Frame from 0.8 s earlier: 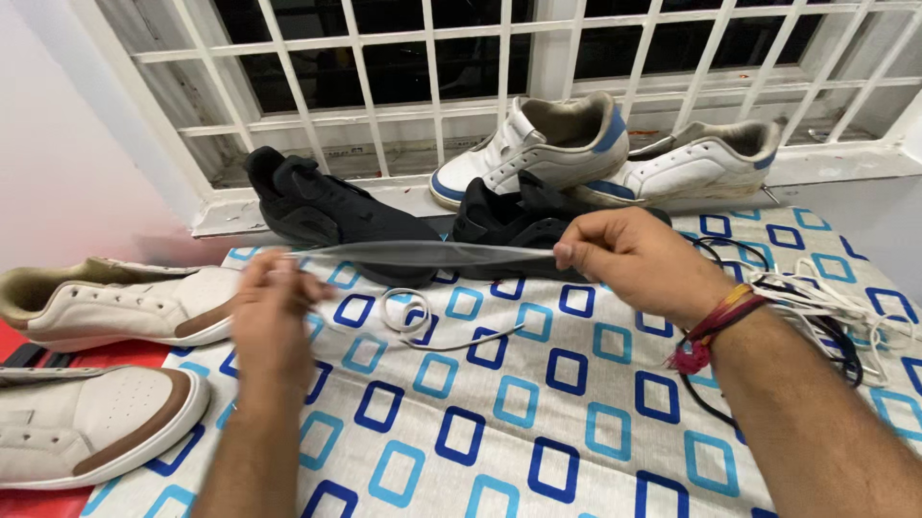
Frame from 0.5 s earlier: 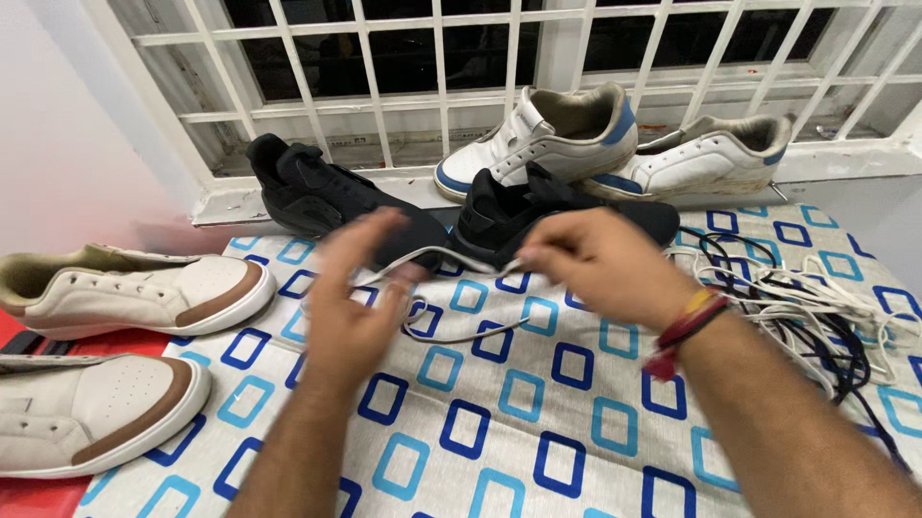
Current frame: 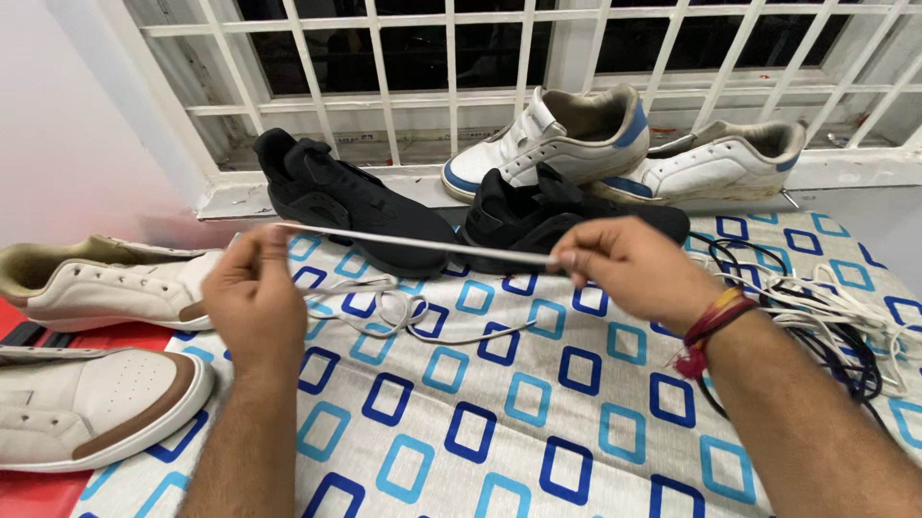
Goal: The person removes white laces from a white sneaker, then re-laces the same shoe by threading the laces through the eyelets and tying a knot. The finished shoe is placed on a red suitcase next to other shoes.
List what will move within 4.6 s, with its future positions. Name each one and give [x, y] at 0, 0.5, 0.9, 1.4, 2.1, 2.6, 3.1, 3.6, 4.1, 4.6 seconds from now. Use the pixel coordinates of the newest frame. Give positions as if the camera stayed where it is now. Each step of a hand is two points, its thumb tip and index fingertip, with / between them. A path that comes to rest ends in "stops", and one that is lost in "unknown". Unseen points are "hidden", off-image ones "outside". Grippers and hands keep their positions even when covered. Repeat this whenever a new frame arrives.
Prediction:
white shoelace: [411, 245] [395, 305] [510, 273] [594, 294] [594, 334] [422, 332] [443, 326] [474, 330] [493, 272] [405, 271]
left hand: [280, 230]/[299, 228] [310, 240]/[310, 228] [308, 233]/[306, 231] [334, 283]/[341, 273] [426, 299]/[426, 284] [300, 263]/[312, 264] [368, 282]/[372, 266] [452, 346]/[453, 321] [455, 242]/[480, 261] [373, 254]/[405, 243]
right hand: [558, 255]/[547, 271] [523, 351]/[535, 344] [759, 268]/[761, 250] outside [675, 254]/[673, 236] [411, 268]/[388, 237] [493, 304]/[486, 266] [510, 338]/[511, 333] [529, 289]/[523, 290] [415, 308]/[417, 305]

